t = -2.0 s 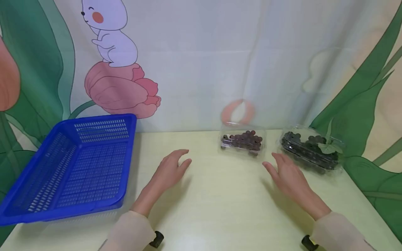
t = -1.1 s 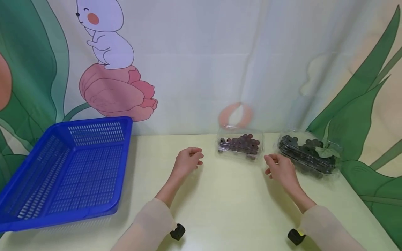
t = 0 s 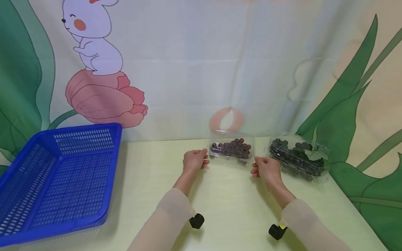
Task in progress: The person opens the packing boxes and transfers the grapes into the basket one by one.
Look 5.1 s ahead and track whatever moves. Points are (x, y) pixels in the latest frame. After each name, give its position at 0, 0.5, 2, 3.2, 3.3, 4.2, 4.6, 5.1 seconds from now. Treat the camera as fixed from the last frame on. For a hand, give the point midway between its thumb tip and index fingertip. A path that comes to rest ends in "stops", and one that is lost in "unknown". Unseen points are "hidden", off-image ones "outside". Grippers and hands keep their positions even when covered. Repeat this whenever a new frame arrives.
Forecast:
clear plastic clamshell box of red grapes: (231, 149) (231, 148) (228, 155) (223, 162) (222, 163) (215, 170) (213, 172) (211, 176)
left hand: (201, 148) (203, 149) (199, 154) (194, 165) (194, 165) (188, 173) (186, 177) (184, 181)
right hand: (245, 154) (244, 154) (241, 159) (238, 166) (238, 166) (232, 171) (231, 174) (229, 177)

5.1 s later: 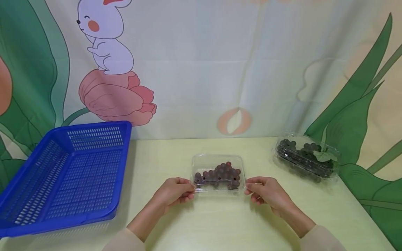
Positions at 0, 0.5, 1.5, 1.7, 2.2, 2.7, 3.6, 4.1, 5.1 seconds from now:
clear plastic clamshell box of red grapes: (218, 175) (215, 179) (211, 188) stops
left hand: (191, 179) (187, 184) (183, 194) (183, 196) (182, 196) (180, 193) (181, 196) (181, 195) (183, 199)
right hand: (236, 176) (234, 180) (232, 188) (232, 189) (232, 190) (231, 192) (232, 198) (232, 197) (234, 197)

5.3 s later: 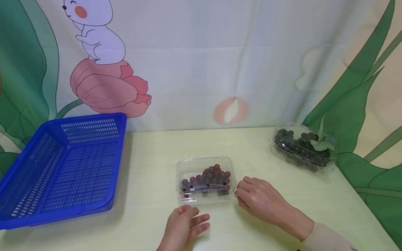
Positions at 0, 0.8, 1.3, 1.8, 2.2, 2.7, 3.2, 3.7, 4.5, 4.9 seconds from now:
left hand: (190, 196) (219, 192) (226, 190) stops

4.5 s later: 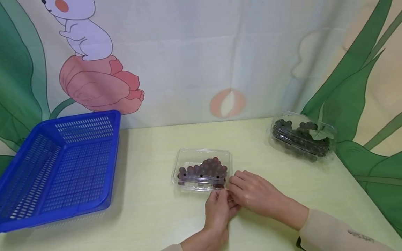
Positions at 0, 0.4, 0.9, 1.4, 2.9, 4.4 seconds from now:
left hand: (222, 184) (222, 184) (220, 181) (223, 184) (211, 180) (191, 179)
right hand: (223, 181) (224, 180) (221, 176) (225, 176) (215, 174) (200, 172)

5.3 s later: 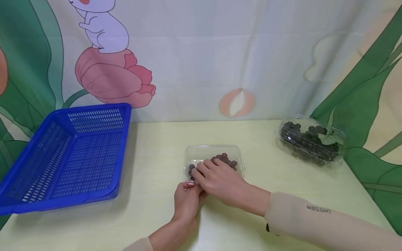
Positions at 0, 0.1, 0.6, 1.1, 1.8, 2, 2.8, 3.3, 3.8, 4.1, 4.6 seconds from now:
left hand: (197, 175) (197, 175) (198, 175) (191, 172) (189, 168) (188, 170) (188, 171) (188, 172) (190, 173) (187, 171) (186, 169)
right hand: (198, 169) (195, 167) (191, 169) (191, 168) (193, 166) (192, 165) (193, 166) (193, 162) (195, 158) (194, 158) (197, 150)

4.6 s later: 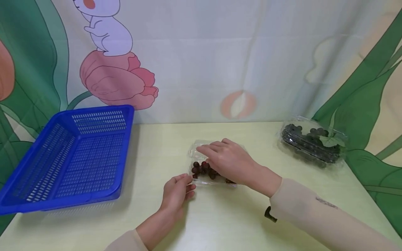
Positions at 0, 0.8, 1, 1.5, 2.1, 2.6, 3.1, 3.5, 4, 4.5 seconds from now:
right hand: (199, 151) (212, 137) (214, 135) (219, 129) (231, 120) (235, 122) (233, 128) (232, 141) (233, 146) (234, 149)

